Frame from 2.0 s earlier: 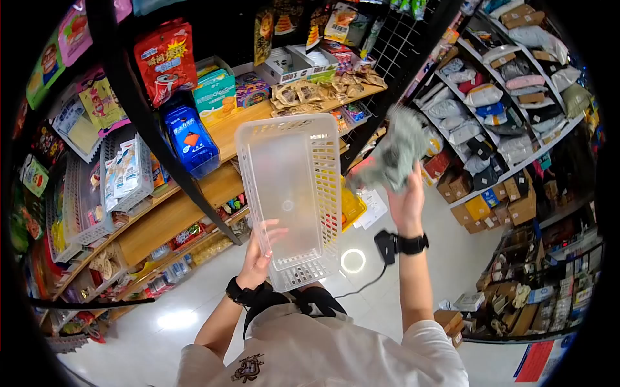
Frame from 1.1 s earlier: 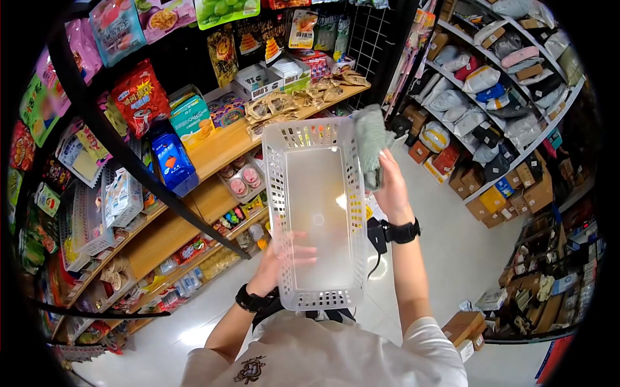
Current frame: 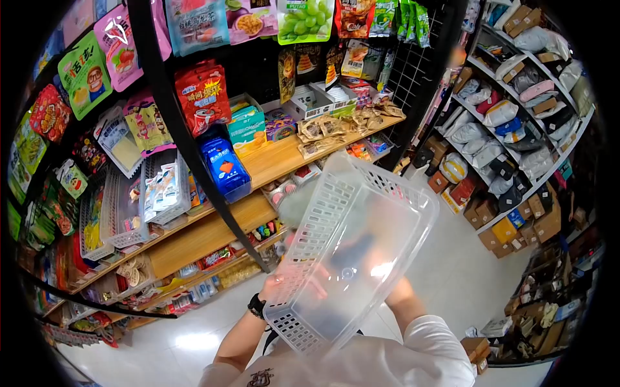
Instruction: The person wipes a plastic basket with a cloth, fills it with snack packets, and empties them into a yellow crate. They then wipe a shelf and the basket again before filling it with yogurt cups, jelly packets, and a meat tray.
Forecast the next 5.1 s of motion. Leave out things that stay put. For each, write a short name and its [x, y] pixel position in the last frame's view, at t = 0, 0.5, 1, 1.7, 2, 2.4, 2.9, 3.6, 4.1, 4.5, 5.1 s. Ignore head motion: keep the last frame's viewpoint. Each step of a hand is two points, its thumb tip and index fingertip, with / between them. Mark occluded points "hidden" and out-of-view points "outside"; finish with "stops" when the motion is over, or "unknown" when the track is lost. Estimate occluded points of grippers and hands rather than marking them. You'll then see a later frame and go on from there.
translucent white plastic basket: [349, 259] [379, 216] [335, 195] [281, 210] [293, 192] [342, 216] [272, 233] [283, 204] [286, 203] [302, 199] [326, 217]
gray-green cloth: [315, 206] [416, 168] [368, 242] [322, 264] [341, 258] [361, 262] [304, 172] [253, 163] stops
left hand: [282, 280]/[302, 239] [343, 246]/[329, 206] [314, 238]/[306, 206] [266, 241]/[270, 225] [283, 232]/[270, 208] [307, 247]/[306, 236] [254, 276]/[243, 259] [253, 235]/[250, 218] [264, 226]/[262, 214] [294, 221]/[283, 213] [323, 234]/[310, 236]
right hand: [352, 238]/[339, 228] [405, 182]/[395, 169] [384, 238]/[368, 226] [337, 270]/[314, 255] [363, 252]/[329, 242] [364, 258]/[360, 247] [305, 157]/[304, 147] [325, 148]/[319, 116] [325, 142]/[318, 114] [333, 144]/[321, 115] [327, 138]/[319, 120]

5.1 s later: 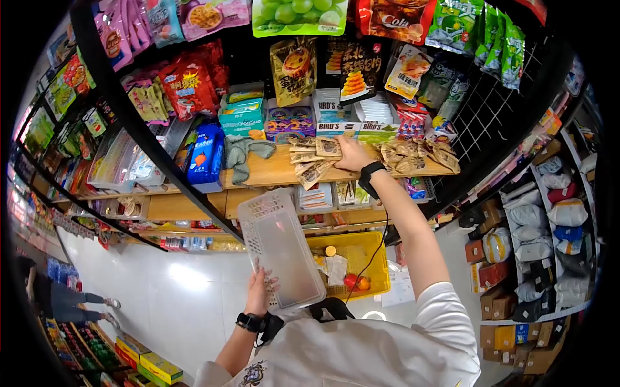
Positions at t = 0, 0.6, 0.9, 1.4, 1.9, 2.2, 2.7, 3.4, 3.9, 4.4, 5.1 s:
translucent white plastic basket: [281, 252] [309, 234] [312, 227] [314, 251] [300, 260] [247, 255] [259, 268] [261, 258] [254, 255] [283, 290] [340, 304]
bunch of tan snack packets: [317, 158] [315, 163] [312, 176] [316, 242] [295, 253] [245, 255] [263, 259] [254, 255] [241, 253] [281, 275] [342, 290]
left hand: [261, 268]/[257, 260] [293, 243]/[291, 235] [300, 242]/[288, 226] [304, 272]/[289, 252] [290, 289]/[280, 264] [237, 284]/[229, 259] [240, 294]/[236, 264] [247, 286]/[245, 258] [234, 280]/[234, 250] [254, 303]/[263, 274] [311, 310]/[314, 289]
right hand: [335, 163]/[336, 137] [335, 166]/[334, 146] [334, 185]/[341, 169] [332, 262]/[336, 250] [288, 275]/[310, 246] [252, 264]/[268, 254] [271, 259]/[280, 241] [259, 300]/[257, 260] [251, 304]/[241, 266] [259, 317]/[261, 314] [320, 329]/[321, 321]

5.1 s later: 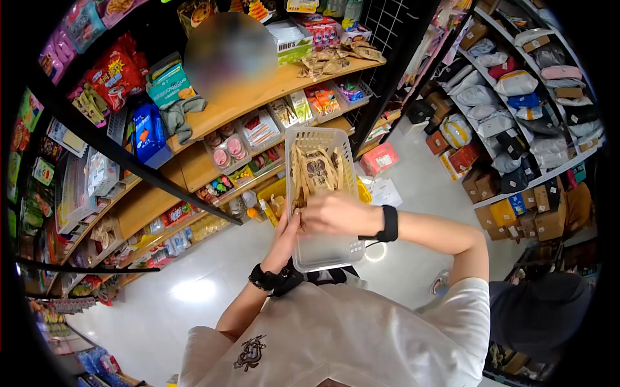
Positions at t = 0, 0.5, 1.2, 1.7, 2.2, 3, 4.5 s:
translucent white plastic basket: [323, 196] [305, 186] [270, 178] [271, 176] [305, 188] [288, 202] [264, 163]
bunch of tan snack packets: [316, 176] [296, 164] [263, 157] [264, 153] [300, 169] [279, 178] [254, 141]
left hand: [297, 213]/[292, 196] [281, 204]/[274, 186] [245, 190]/[245, 176] [245, 191]/[245, 175] [272, 202]/[267, 180] [259, 223]/[254, 204] [236, 176]/[236, 164]
right hand: [315, 224]/[312, 216] [292, 210]/[275, 167] [265, 195]/[255, 173] [274, 187]/[261, 174] [294, 194]/[287, 190] [282, 219]/[278, 217] [263, 161]/[263, 144]

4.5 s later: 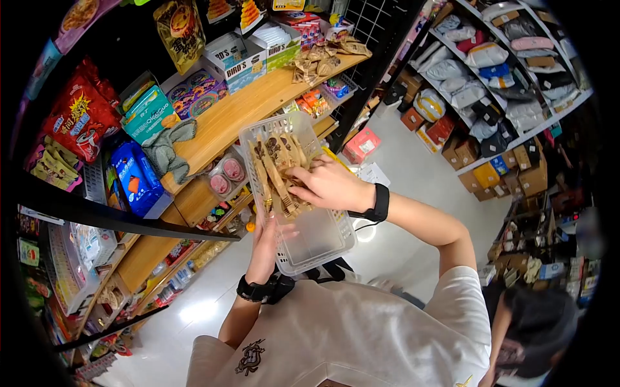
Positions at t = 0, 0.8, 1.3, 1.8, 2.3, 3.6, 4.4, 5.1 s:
translucent white plastic basket: [296, 192] [314, 166] [313, 164] [303, 168] [262, 200] [328, 177] [319, 175] [274, 189]
bunch of tan snack packets: [282, 170] [298, 154] [293, 153] [279, 152] [239, 182] [306, 171] [295, 168] [249, 177]
bunch of tan snack packets: [351, 45] [345, 41] [355, 41] [346, 182] [269, 242] [389, 186] [380, 181] [321, 218]
bunch of tan snack packets: [344, 47] [344, 47] [344, 47] [344, 47] [344, 47] [341, 44] [337, 38] [296, 172]
left hand: [271, 215]/[260, 197] [315, 197]/[290, 195] [314, 193]/[286, 193] [295, 199]/[279, 190] [256, 231]/[236, 215] [355, 209]/[312, 206] [346, 202]/[303, 205] [293, 213]/[263, 205]
right hand: [299, 192]/[293, 173] [350, 44]/[344, 35] [366, 37]/[355, 27] [320, 174]/[313, 159] [259, 214]/[260, 200] [356, 53]/[351, 36] [351, 47]/[352, 34] [307, 188]/[299, 147]

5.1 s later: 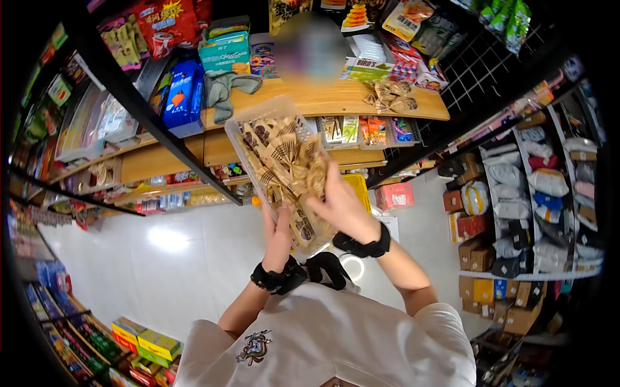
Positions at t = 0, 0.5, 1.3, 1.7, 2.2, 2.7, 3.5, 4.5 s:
translucent white plastic basket: [285, 176] [281, 180] [323, 187] [341, 176] [348, 191] [340, 187] [284, 185] [278, 178]
bunch of tan snack packets: [271, 153] [265, 153] [314, 161] [323, 150] [327, 173] [316, 172] [256, 162] [253, 155]
bunch of tan snack packets: [312, 174] [280, 196] [326, 227] [361, 210] [378, 216] [369, 204] hidden hidden
bunch of tan snack packets: [390, 94] [390, 94] [390, 94] [390, 94] [379, 89] [396, 86] [305, 181] [297, 192]
left hand: [286, 206]/[268, 184] [265, 207]/[255, 187] [299, 211]/[292, 191] [330, 205]/[309, 188] [352, 228]/[321, 215] [340, 218]/[313, 207] [284, 214]/[262, 199] [269, 216]/[252, 198]
right hand: [311, 193]/[328, 154] [281, 222]/[299, 184] [324, 212]/[336, 202] [413, 123]/[413, 95] [397, 99]/[388, 79] [411, 91]/[408, 79] [295, 213]/[302, 174] [318, 205]/[314, 182]

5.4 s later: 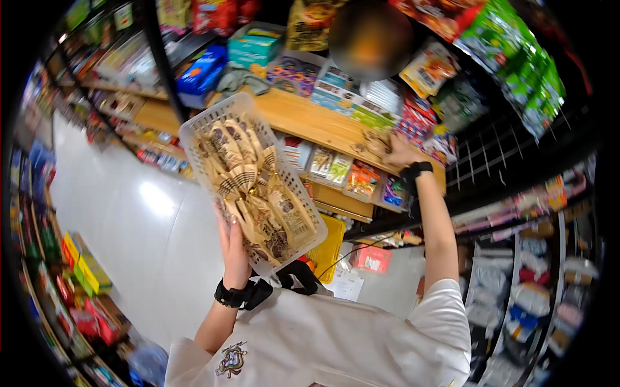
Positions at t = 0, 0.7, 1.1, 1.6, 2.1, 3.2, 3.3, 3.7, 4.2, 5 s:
translucent white plastic basket: [253, 184] [265, 188] [242, 181] [201, 186] [148, 225] [182, 173] [194, 165] [245, 133] [321, 143] hidden
bunch of tan snack packets: [232, 158] [246, 161] [235, 149] [201, 152] [146, 199] [196, 144] [209, 135] [259, 103] hidden hidden
bunch of tan snack packets: [378, 144] [315, 160] [248, 194] [206, 212] [154, 251] [173, 199] [185, 191] [236, 158] hidden hidden
left hand: [232, 218]/[220, 199] [252, 218]/[237, 199] [225, 207]/[221, 188] [167, 197]/[181, 186] [136, 246]/[135, 221] [82, 166]/[85, 158] [48, 161]/[50, 152] unknown
right hand: [383, 160]/[390, 132] [324, 192]/[327, 149] [256, 216]/[273, 180] [214, 214]/[240, 206] [159, 266]/[170, 241] [163, 215]/[186, 204] [174, 208]/[196, 199] [233, 178]/[252, 167] [313, 173]/[321, 170] unknown

